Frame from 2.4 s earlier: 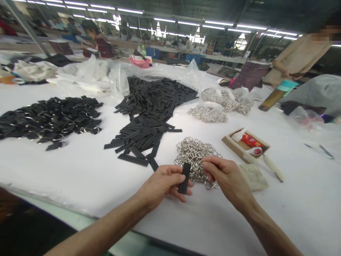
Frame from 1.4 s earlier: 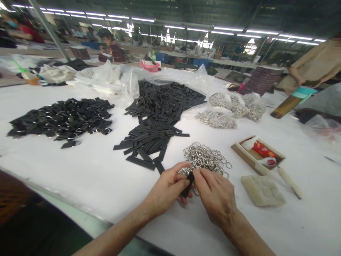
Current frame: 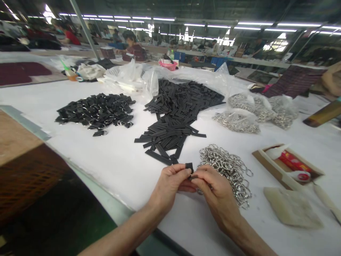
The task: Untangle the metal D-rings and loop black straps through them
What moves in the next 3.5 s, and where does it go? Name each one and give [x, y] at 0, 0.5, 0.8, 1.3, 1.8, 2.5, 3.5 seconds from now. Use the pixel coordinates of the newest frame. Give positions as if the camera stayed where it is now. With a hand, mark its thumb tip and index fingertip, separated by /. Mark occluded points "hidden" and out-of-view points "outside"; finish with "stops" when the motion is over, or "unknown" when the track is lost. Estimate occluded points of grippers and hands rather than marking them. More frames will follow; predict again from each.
black strap: [189, 169] [189, 175] [187, 178] [189, 176] [193, 176] [202, 170] [204, 166]
left hand: [195, 170]/[194, 173] [195, 182]/[198, 178] [193, 184]/[196, 182] [194, 181]/[199, 181] [198, 180]/[202, 179] [209, 178]/[210, 168] [210, 171]/[210, 175]
right hand: [196, 176]/[190, 182] [194, 179]/[195, 188] [192, 181]/[192, 192] [195, 180]/[192, 178] [197, 178]/[195, 178] [206, 172]/[205, 175] [208, 169]/[206, 174]

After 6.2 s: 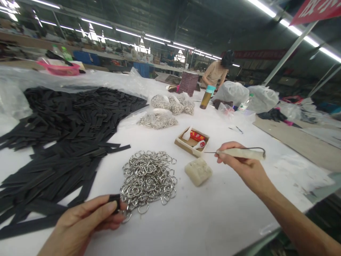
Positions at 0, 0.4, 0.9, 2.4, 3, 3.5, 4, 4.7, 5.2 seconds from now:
black strap: [115, 202] [128, 201] [145, 194] [159, 198] [153, 196] [154, 196] [156, 197] [158, 203] [154, 209]
metal D-ring: [121, 204] [135, 203] [150, 200] [164, 203] [156, 202] [157, 202] [159, 203] [160, 207] [158, 210]
white-handled needle tool: [238, 153] [215, 157] [226, 143] [235, 164] [194, 168] [188, 172] [186, 173] [185, 176] [220, 153]
left hand: [124, 205]/[122, 203] [137, 202]/[136, 204] [152, 195]/[150, 196] [167, 198]/[165, 203] [159, 196]/[160, 199] [159, 198]/[162, 199] [160, 201]/[164, 202] [163, 205]/[165, 214] [157, 211]/[156, 224]
right hand: [219, 154]/[219, 152] [207, 153]/[205, 161] [210, 144]/[211, 153] [215, 161]/[216, 167] [180, 173]/[182, 173] [174, 177]/[176, 178] [171, 180]/[174, 182] [175, 175]/[175, 184] [229, 142]/[227, 150]

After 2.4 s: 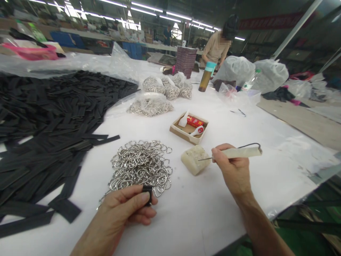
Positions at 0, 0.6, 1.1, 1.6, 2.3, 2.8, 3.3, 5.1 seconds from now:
black strap: [147, 194] [138, 194] [139, 194] [142, 195] [144, 202] [139, 209] [131, 205] hidden
metal D-ring: [152, 199] [142, 200] [142, 200] [146, 201] [146, 207] [143, 211] [135, 208] hidden
white-handled needle tool: [237, 153] [193, 159] [186, 163] [183, 164] [184, 167] [228, 137] [206, 172] [166, 219]
black strap: [26, 224] [26, 224] [26, 224] [26, 224] [26, 224] [26, 224] [26, 224] outside
left hand: [155, 194]/[154, 199] [145, 194]/[148, 196] [144, 196]/[150, 196] [146, 199]/[152, 200] [149, 204]/[152, 213] [141, 212]/[141, 226] [137, 204]/[139, 212] outside
right hand: [212, 149]/[213, 156] [167, 167]/[171, 166] [160, 173]/[165, 172] [158, 175]/[163, 176] [162, 170]/[164, 179] [229, 126]/[227, 136] [180, 165]/[181, 158] [156, 203]/[149, 194]

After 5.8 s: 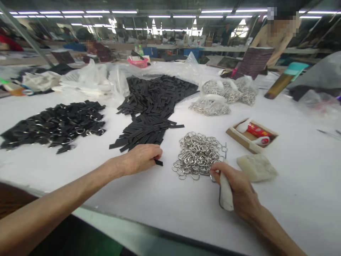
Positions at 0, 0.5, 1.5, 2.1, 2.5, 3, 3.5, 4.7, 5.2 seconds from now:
white-handled needle tool: [225, 190] [205, 185] [224, 175] [219, 183] [220, 185] [218, 190] [214, 191] [222, 176] [227, 175]
black strap: [157, 162] [182, 149] [197, 177] [200, 178] [199, 173] [197, 169] [198, 164] [201, 166] [203, 169]
metal D-ring: hidden hidden [210, 163] [205, 163] [200, 162] [196, 162] [196, 163] [204, 169] [207, 173]
left hand: [153, 160]/[156, 164] [186, 148]/[182, 146] [202, 174]/[203, 176] [206, 174]/[205, 160] [203, 169]/[202, 158] [201, 167]/[202, 162] [201, 167]/[202, 162] [206, 170]/[211, 172] [208, 174]/[212, 171]
right hand: [217, 174]/[213, 175] [202, 170]/[199, 178] [215, 165]/[214, 161] [211, 172]/[207, 173] [213, 172]/[210, 173] [209, 176]/[206, 179] [206, 174]/[202, 182] [208, 166]/[211, 163] [209, 166]/[215, 166]

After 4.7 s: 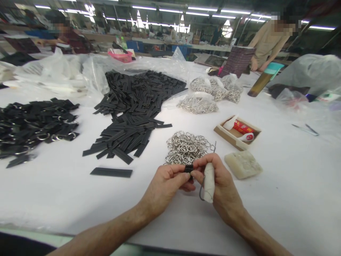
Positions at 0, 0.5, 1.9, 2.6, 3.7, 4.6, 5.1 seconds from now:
white-handled needle tool: [209, 181] [214, 179] [209, 179] [209, 180] [210, 181] [265, 183] [318, 208]
left hand: [193, 175]/[198, 176] [194, 179]/[199, 175] [197, 179]/[197, 180] [196, 177]/[196, 180] [197, 177]/[196, 181] [193, 173]/[192, 181] [194, 173]/[192, 180]
right hand: [195, 171]/[198, 166] [196, 171]/[202, 169] [192, 177]/[199, 173] [194, 175]/[200, 173] [196, 176]/[201, 173] [240, 168]/[231, 162] [275, 181]/[273, 182]

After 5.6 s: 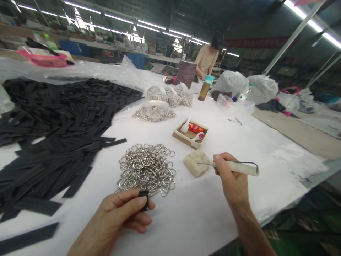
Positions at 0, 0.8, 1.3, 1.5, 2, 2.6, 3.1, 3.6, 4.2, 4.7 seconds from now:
white-handled needle tool: [234, 167] [233, 166] [214, 185] [205, 188] [195, 188] [204, 176] [206, 179] [202, 194] [165, 214] [167, 211]
black strap: [144, 199] [145, 202] [144, 203] [144, 204] [144, 206] [145, 213] [138, 212] [136, 205] [136, 202] [138, 205]
metal D-ring: [147, 205] [149, 207] [147, 210] [147, 211] [146, 213] [147, 219] [142, 216] [140, 210] [140, 209] [141, 214]
left hand: [150, 198]/[151, 202] [151, 201]/[152, 207] [149, 204]/[153, 209] [149, 205]/[153, 210] [148, 209]/[154, 211] [150, 215]/[152, 225] [144, 209]/[146, 220] [142, 201]/[145, 214] [140, 201]/[145, 207] [143, 204]/[145, 215]
right hand: [216, 155]/[218, 168] [214, 155]/[218, 168] [193, 175]/[192, 187] [181, 177]/[182, 193] [172, 180]/[176, 195] [183, 169]/[184, 184] [188, 169]/[185, 178] [176, 180]/[178, 173] [145, 199]/[148, 195] [145, 200]/[148, 197]

